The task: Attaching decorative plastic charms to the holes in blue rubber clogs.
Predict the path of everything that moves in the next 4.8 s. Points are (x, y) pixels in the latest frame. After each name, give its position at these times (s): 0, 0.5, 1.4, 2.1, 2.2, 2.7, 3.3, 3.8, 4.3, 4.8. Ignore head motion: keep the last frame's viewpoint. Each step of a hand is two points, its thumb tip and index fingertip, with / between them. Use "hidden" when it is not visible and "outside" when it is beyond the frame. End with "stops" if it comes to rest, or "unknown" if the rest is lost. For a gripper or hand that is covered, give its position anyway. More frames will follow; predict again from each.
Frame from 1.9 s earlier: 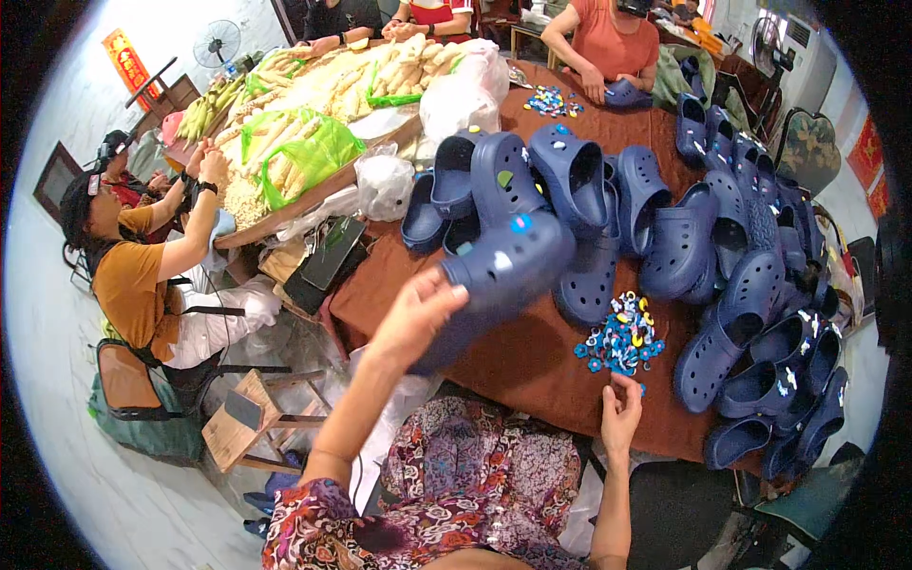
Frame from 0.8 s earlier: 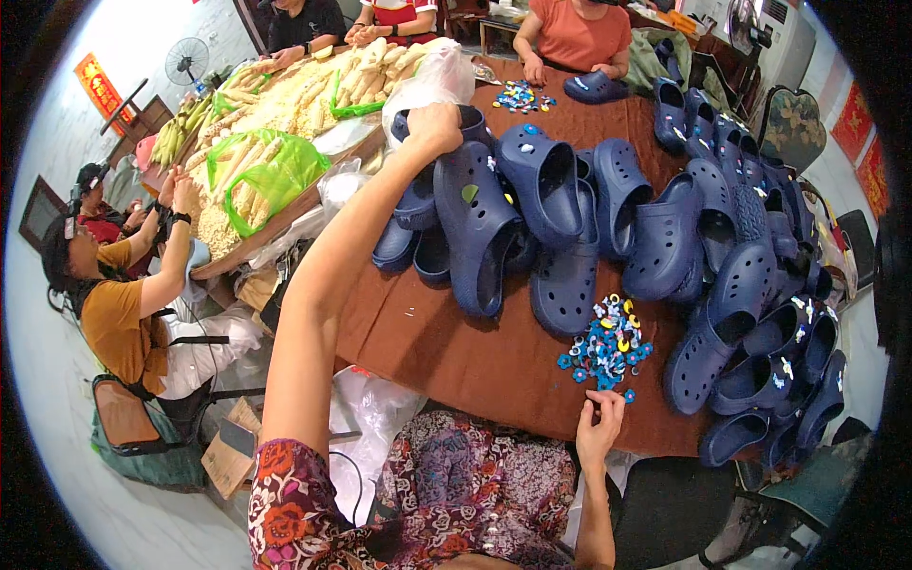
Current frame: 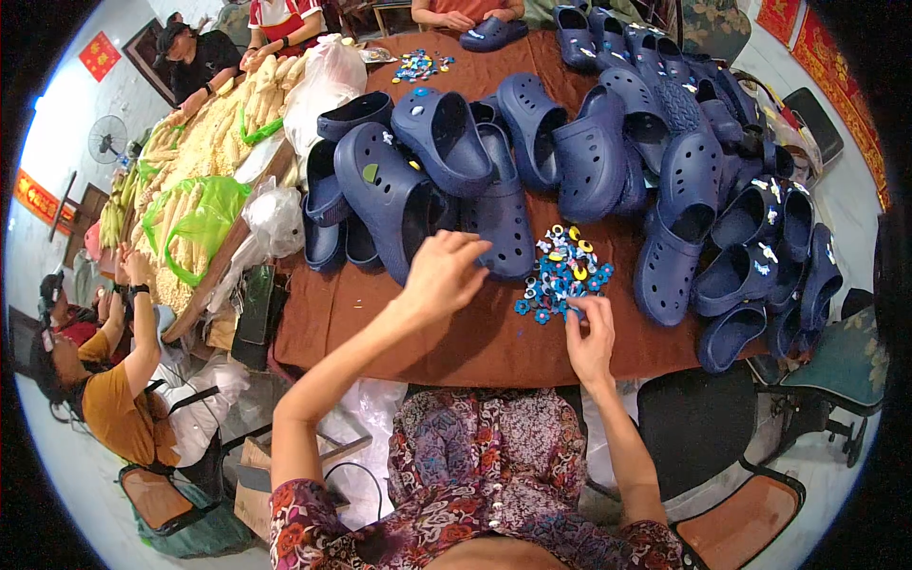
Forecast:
navy clog with blue charm: (443, 140) (440, 132) (440, 134) (475, 150) (477, 166) stops
navy rubber clog: (499, 214) (496, 218) (539, 234) (573, 358) (567, 359) (502, 356) (502, 357) (485, 349) (484, 349) hidden
left hand: (478, 268)/(483, 243) (471, 200)/(479, 161) (456, 194)/(467, 166) (471, 237)/(476, 222) (471, 270)/(474, 251) (445, 375)/(437, 346) (484, 378)/(458, 335) (484, 400)/(480, 377) (472, 368)/(479, 364) unknown
right hand: (571, 314)/(571, 304) (510, 217)/(519, 184) (560, 223)/(576, 210) (590, 359)/(618, 357) (587, 363)/(612, 366) (509, 385)/(518, 363) (543, 396)/(560, 364) (496, 404)/(526, 363) (607, 331)/(608, 318) (597, 330)/(603, 322)

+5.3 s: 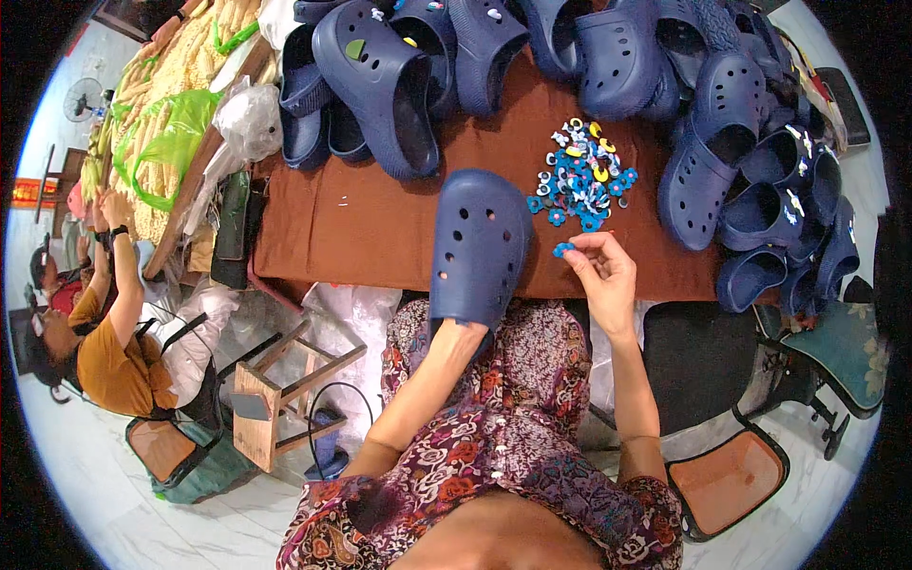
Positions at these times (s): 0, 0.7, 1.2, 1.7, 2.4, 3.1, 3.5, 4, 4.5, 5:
blue flower charm: (563, 249) (538, 265) (543, 277) (528, 266) (516, 229) (502, 204) stops
small white round charm: hidden hidden hidden hidden hidden hidden hidden (609, 209) (600, 227) (511, 271)
right hand: (568, 253)/(571, 243) (544, 265)/(549, 254) (549, 279)/(556, 270) (522, 269)/(539, 247) (514, 226)/(529, 202) (610, 216)/(606, 200) (622, 214)/(628, 193) (604, 215)/(613, 199) (596, 232)/(601, 225) (513, 278)/(517, 264)

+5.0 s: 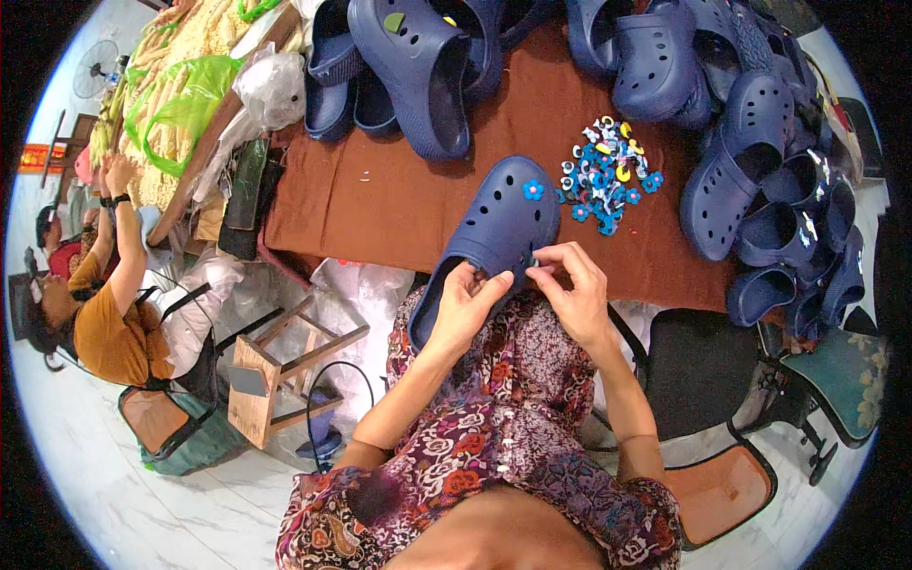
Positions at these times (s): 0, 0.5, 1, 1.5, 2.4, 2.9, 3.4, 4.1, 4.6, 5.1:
navy rubber clog: (490, 242) (491, 242) (492, 243) (496, 245) (502, 245) (497, 256) (491, 261) (488, 262) (469, 258) (475, 256)
blue flower charm: (533, 190) (533, 190) (541, 192) (539, 190) (537, 192) (532, 213) (526, 220) (532, 221) (546, 222) hidden
small white round charm: (533, 262) (527, 259) (526, 262) (523, 259) (525, 258) (520, 281) (513, 285) (515, 286) (516, 284) hidden
pale yellow round charm: hidden hidden hidden hidden hidden hidden hidden (615, 232) (579, 255) (524, 250)
left hand: (508, 275)/(504, 254) (513, 273)/(507, 248) (515, 275)/(507, 254) (512, 273)/(505, 252) (456, 227)/(479, 217) (453, 243)/(478, 227) (449, 246)/(472, 228) (446, 241)/(474, 226) (472, 239)/(493, 223) (524, 249)/(516, 229)
right hand: (535, 270)/(540, 256) (531, 267)/(531, 250) (527, 264)/(536, 260) (523, 263)/(529, 259) (623, 230)/(625, 218) (622, 224)/(621, 209) (621, 225)/(623, 212) (613, 221)/(620, 212) (591, 233)/(586, 227) (538, 228)/(538, 222)

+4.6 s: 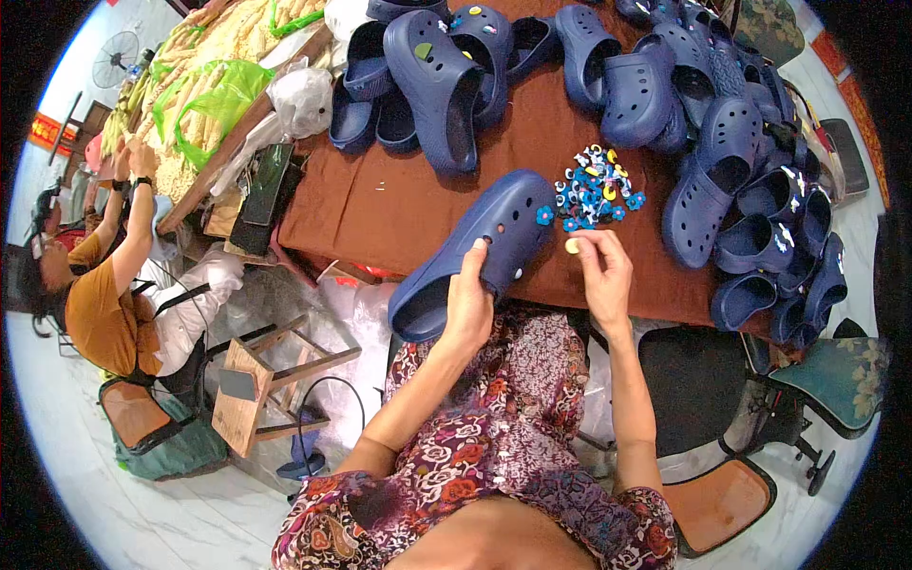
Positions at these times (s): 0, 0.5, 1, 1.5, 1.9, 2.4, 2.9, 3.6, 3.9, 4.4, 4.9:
navy rubber clog: (476, 252) (482, 246) (479, 237) (476, 243) (475, 242) (485, 219) (536, 155) (537, 82) stops
blue flower charm: (544, 215) hidden hidden hidden hidden (551, 171) (574, 105) (547, 28) stops
small white round charm: (517, 274) hidden hidden hidden hidden (529, 233) (572, 163) (561, 63) stops
pale yellow round charm: (573, 245) (527, 232) (526, 228) (536, 235) (534, 230) (498, 182) (525, 119) (518, 43) stops
left hand: (477, 242)/(495, 232) (523, 251)/(516, 236) (524, 254)/(514, 239) (529, 266)/(521, 247) (528, 265)/(518, 243) (496, 215)/(506, 208) (521, 158)/(534, 150) (510, 185)/(489, 156) (508, 169)/(496, 155) (506, 193)/(498, 166) (495, 225)/(500, 203)
right hand: (582, 241)/(577, 237) (535, 232)/(536, 228) (534, 247)/(539, 235) (538, 248)/(552, 244) (531, 243)/(544, 239) (533, 265)/(548, 241) (514, 238)/(548, 204) (542, 117)/(565, 100) (539, 133)/(559, 110) (600, 178)/(606, 166) (704, 175)/(727, 173)

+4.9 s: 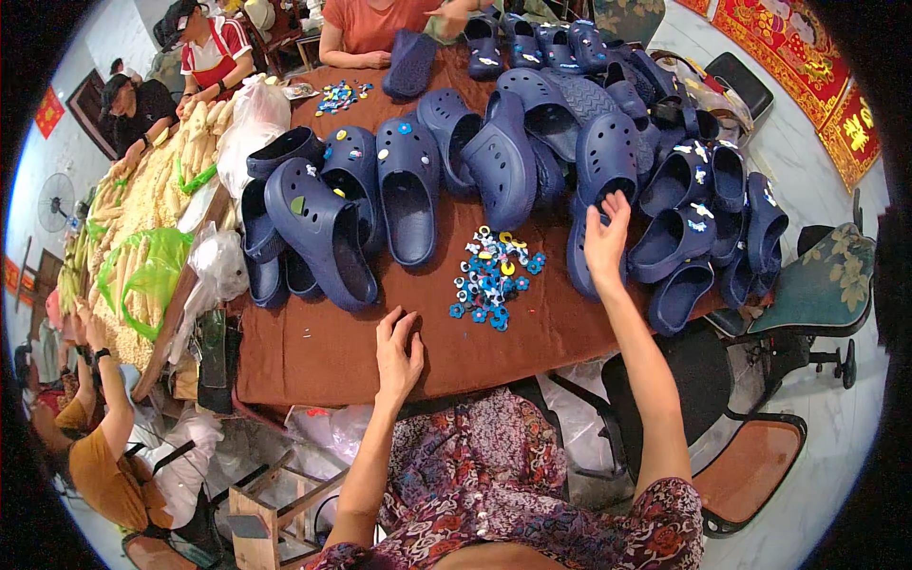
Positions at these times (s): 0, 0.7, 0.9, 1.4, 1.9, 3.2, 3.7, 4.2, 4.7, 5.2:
navy rubber clog: (589, 254) (597, 245) (596, 244) (572, 284) (545, 305) (425, 397) (414, 346) (429, 321) (412, 326) (418, 328)
navy rubber clog: (608, 164) (624, 164) (631, 160) (611, 190) (594, 202) (599, 193) stops
left hand: (414, 335)/(412, 314) (414, 333)/(415, 314) (458, 333)/(457, 312) (537, 343)/(557, 301) (523, 375)/(514, 320) (369, 426)/(396, 407) (313, 366)/(342, 340) (412, 362)/(385, 324) (394, 355)/(379, 333) (402, 365)/(382, 339)
right hand: (591, 207)/(614, 192) (641, 180)/(634, 190) (654, 187)/(645, 196) (652, 218)/(637, 212) (635, 216)/(621, 212) (482, 346)/(470, 300) (497, 353)/(499, 347) (457, 388)/(462, 377) (472, 386)/(471, 376) (505, 335)/(514, 321)

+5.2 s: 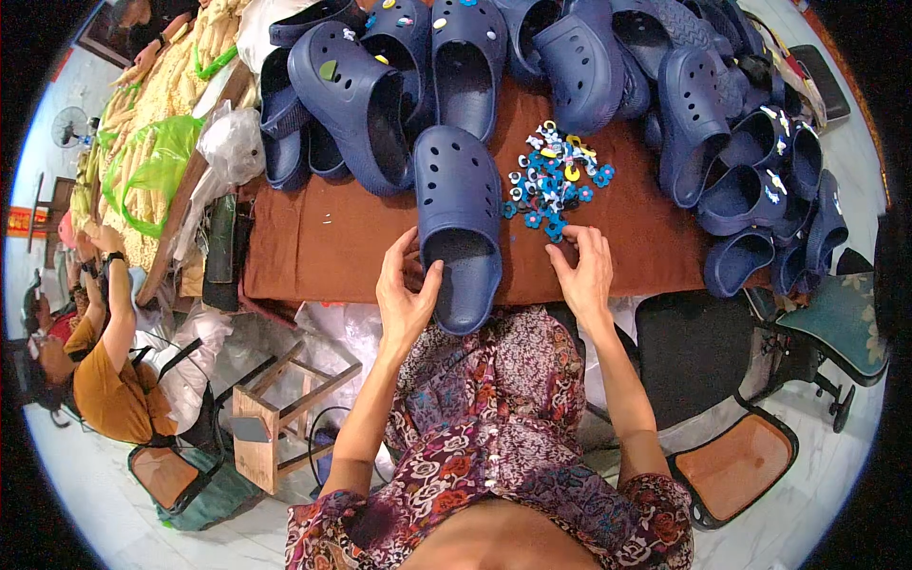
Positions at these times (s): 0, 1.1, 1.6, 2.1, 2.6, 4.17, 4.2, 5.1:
navy rubber clog: (459, 224) (453, 238) (457, 287) (460, 285) (450, 297) (448, 297) (448, 297) (454, 282)
white and blue swirl charm: (561, 237) (552, 252) (504, 254) (501, 250) (515, 262) (476, 267) (476, 266) (488, 243)
left hand: (435, 265)/(415, 232) (453, 247)/(460, 232) (460, 297)/(464, 275) (475, 319)/(472, 274) (483, 333)/(479, 301) (439, 328)/(443, 287) (438, 326)/(442, 286) (448, 286)/(453, 267)
right hand: (555, 248)/(567, 235) (555, 254)/(554, 245) (508, 258)/(507, 244) (506, 253)/(508, 240) (518, 259)/(524, 226) (530, 253)/(527, 236) (544, 248)/(540, 234) (575, 227)/(579, 215)

